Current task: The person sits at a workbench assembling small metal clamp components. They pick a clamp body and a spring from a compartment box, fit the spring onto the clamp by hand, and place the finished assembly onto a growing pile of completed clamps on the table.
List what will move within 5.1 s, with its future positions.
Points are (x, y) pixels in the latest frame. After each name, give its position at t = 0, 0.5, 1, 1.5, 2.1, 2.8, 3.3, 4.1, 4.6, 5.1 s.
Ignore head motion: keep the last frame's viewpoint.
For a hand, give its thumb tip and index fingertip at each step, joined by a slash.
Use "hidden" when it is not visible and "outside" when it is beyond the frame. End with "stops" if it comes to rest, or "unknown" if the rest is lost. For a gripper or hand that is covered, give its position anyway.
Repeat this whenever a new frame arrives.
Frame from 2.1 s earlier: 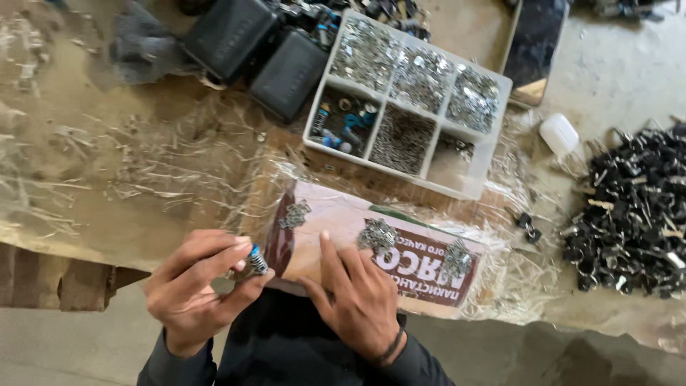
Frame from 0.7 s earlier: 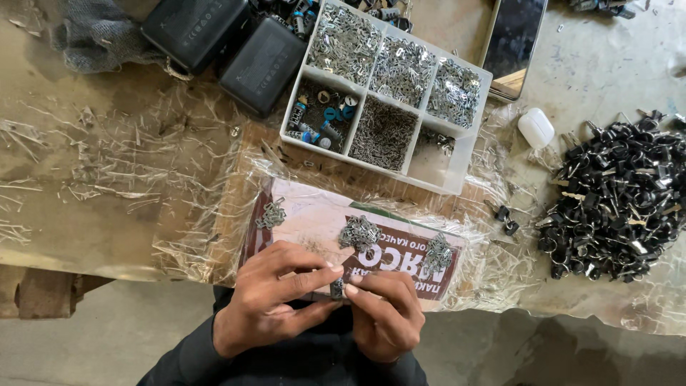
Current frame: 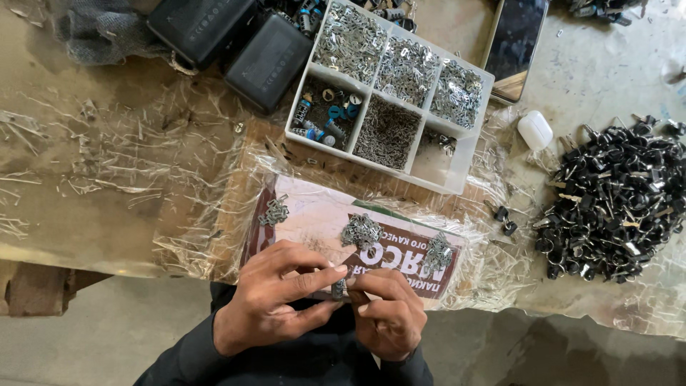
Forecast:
grey lock cylinder with blue cap: (339, 287) (339, 289) (342, 297) (244, 265) (322, 287) (347, 294) (362, 289) (378, 274) (368, 277) (352, 275)
black-headed keys on ring: (505, 220) (505, 220) (505, 220) (505, 220) (505, 220) (505, 220) (505, 220) (474, 268) (395, 279) (379, 286)
left hand: (332, 302)/(341, 269) (333, 294)/(343, 272) (339, 307)/(342, 283) (254, 277)/(234, 249) (323, 298)/(318, 268) (347, 306)/(347, 275) (350, 306)/(366, 278) (361, 279)/(374, 262) (358, 281)/(370, 265) (334, 272)/(335, 255)
right hand: (348, 286)/(369, 302) (349, 294)/(368, 291) (349, 299)/(362, 287) (258, 252)/(292, 198) (351, 297)/(356, 291) (355, 304)/(358, 294) (353, 301)/(363, 282) (463, 268)/(470, 255) (389, 281)/(394, 269) (380, 283)/(376, 271)

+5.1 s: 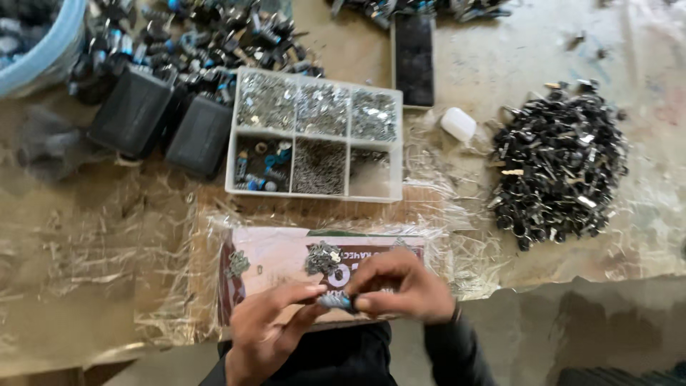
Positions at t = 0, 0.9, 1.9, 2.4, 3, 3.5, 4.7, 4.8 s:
grey lock cylinder with blue cap: hidden hidden hidden hidden (345, 213) (346, 198) (326, 174) (329, 175)
left hand: (316, 303)/(311, 286) (275, 278)/(242, 245) (279, 247)/(269, 219) (266, 165)/(271, 169) (334, 231)/(343, 196) (340, 219)/(342, 183) (327, 187)/(316, 157) (328, 188)/(317, 158)
right hand: (363, 301)/(356, 291) (405, 310)/(387, 288) (329, 303)/(339, 268) (336, 320)/(332, 290) (358, 219)/(356, 207) (354, 202)/(347, 183) (342, 167)/(340, 170) (341, 169)/(341, 174)

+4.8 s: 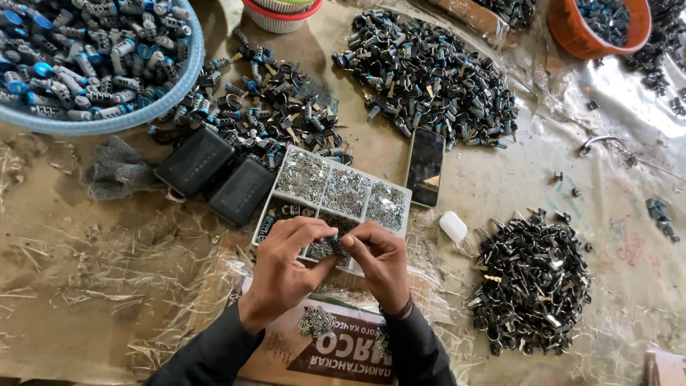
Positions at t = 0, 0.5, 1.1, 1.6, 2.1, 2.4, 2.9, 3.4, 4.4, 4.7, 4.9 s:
right hand: (347, 240)/(345, 244) (344, 243)/(348, 243) (345, 245)/(348, 246) (336, 236)/(341, 228) (342, 245)/(341, 239) (342, 244)/(340, 241) (340, 247)/(338, 242) (339, 248)/(339, 241) (337, 230)/(341, 226) (340, 228)/(342, 224) (349, 225)/(352, 221)

